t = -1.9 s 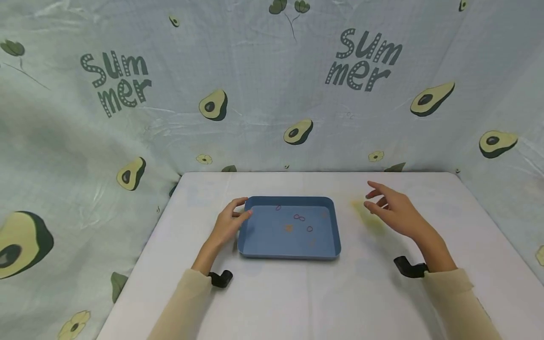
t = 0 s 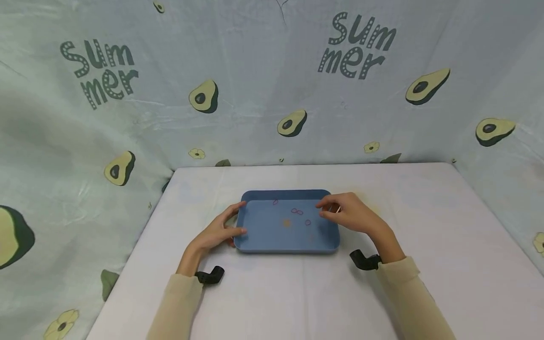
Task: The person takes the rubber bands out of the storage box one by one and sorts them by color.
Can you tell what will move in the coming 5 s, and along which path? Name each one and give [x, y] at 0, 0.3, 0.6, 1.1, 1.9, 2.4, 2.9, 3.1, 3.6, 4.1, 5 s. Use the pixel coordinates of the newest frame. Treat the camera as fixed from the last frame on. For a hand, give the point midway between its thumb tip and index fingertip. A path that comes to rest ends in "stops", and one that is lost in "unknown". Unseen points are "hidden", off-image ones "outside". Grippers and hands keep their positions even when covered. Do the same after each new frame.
small yellow rubber band: [309, 235] [309, 235] [309, 235] [309, 235] [309, 235] [309, 235] [309, 235] [309, 233] [311, 231] [314, 224] [360, 200]
left hand: [242, 216] [241, 217] [242, 215] [240, 210] stops
right hand: [314, 213] [311, 221] [309, 227] [306, 233] [305, 237] [306, 237] [305, 234] [306, 234] [308, 232] [310, 225] [357, 201]

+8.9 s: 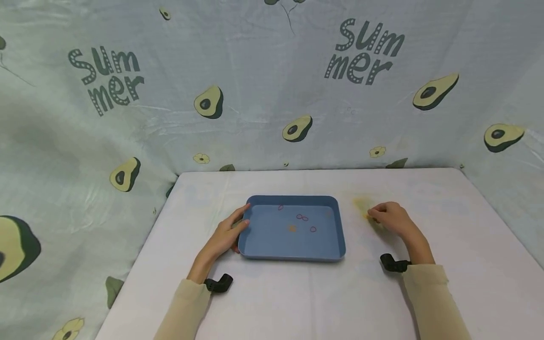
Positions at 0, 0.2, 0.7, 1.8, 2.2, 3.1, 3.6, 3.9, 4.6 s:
right hand: [366, 214] [365, 212] [365, 211] [365, 214] [365, 214] [364, 206] [343, 202] [337, 207] [311, 215]

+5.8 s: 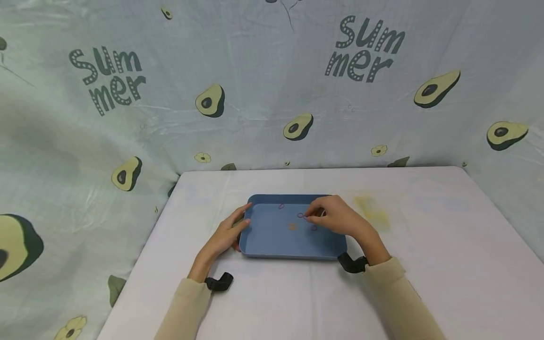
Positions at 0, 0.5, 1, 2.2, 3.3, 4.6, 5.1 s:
small yellow rubber band: [294, 227] [294, 227] [294, 227] [299, 223] [330, 202] [379, 212] [380, 216]
right hand: [302, 218] [292, 212] [289, 224] [299, 221] [329, 204] [375, 211] [377, 214]

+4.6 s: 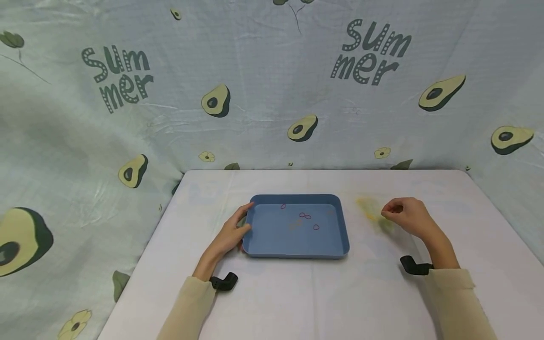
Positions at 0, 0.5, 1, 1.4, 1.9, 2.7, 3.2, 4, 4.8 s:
right hand: [378, 214] [380, 216] [379, 217] [379, 218] [379, 216] [380, 214] [381, 214] [382, 212] [371, 203]

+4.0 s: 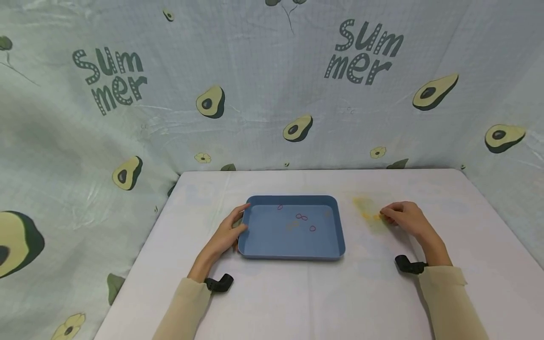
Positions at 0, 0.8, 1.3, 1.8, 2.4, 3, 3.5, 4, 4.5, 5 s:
small yellow rubber band: [295, 223] [295, 223] [295, 223] [295, 223] [295, 223] [295, 223] [296, 224] [297, 218] [320, 207] [358, 209]
right hand: [377, 211] [366, 202] [339, 203] [306, 206] [292, 218] [292, 223] [293, 223] [295, 217] [317, 208] [355, 209]

